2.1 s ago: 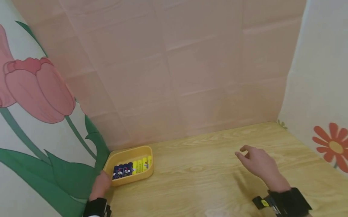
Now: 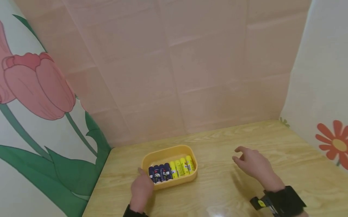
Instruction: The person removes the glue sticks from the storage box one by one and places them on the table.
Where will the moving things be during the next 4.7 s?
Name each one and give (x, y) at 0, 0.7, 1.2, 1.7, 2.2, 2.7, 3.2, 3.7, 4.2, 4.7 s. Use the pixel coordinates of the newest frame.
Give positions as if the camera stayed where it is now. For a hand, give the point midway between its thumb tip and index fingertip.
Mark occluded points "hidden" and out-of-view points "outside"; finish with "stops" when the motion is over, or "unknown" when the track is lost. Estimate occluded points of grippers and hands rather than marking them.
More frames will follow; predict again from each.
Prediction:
yellow plastic storage box: (169, 166) (182, 170) (192, 173) stops
left hand: (151, 174) (164, 176) (172, 178) (174, 179) (173, 176) stops
right hand: (242, 156) (237, 158) (233, 161) (229, 162) (229, 165) (229, 165) (228, 164) (224, 169) (222, 172) (222, 173)

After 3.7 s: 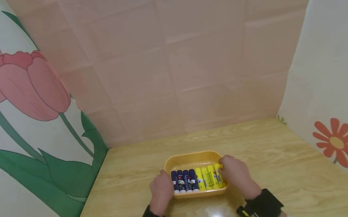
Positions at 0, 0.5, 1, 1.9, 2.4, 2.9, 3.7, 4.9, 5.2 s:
yellow glue stick: (213, 177) (213, 177) (213, 177) (213, 177) (211, 177) (211, 177) (212, 175) (220, 166) (224, 166)
right hand: (229, 169) (227, 172) (227, 173) (226, 173) (224, 174) (224, 172) (222, 166) (226, 163) (228, 161)

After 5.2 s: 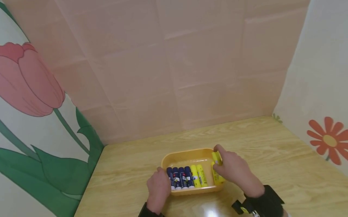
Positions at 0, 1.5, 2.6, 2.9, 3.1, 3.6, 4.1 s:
yellow glue stick: (219, 163) (236, 164) (236, 167) stops
right hand: (223, 159) (239, 157) (239, 160) stops

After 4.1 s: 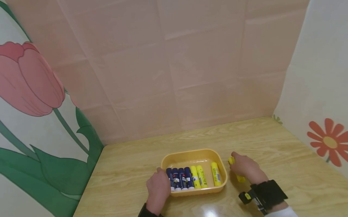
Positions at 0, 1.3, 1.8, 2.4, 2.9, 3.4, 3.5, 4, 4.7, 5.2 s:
right hand: (242, 161) (243, 162) (243, 159) (234, 159) (223, 167) (221, 170) (222, 171) (223, 175) (222, 175) (220, 173)

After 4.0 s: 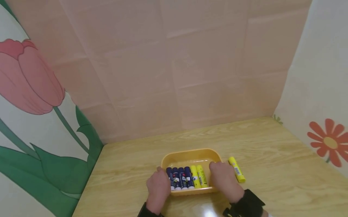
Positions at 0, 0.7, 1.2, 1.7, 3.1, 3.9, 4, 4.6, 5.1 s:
yellow glue stick: hidden hidden hidden hidden (211, 168) (220, 163) (222, 162) (233, 158) (241, 159)
right hand: (224, 175) (222, 175) (221, 173) (220, 172) (218, 165) (225, 159) (227, 158) (238, 154) (246, 153)

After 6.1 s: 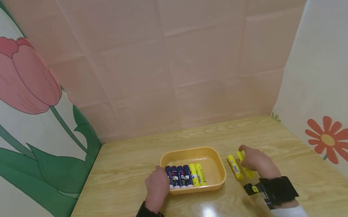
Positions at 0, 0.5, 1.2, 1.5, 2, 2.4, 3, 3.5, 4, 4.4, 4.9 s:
right hand: (252, 156) (252, 159) (251, 159) (252, 161) (251, 163) (251, 163) (252, 162) (252, 161) (248, 154) (239, 155) (222, 160)

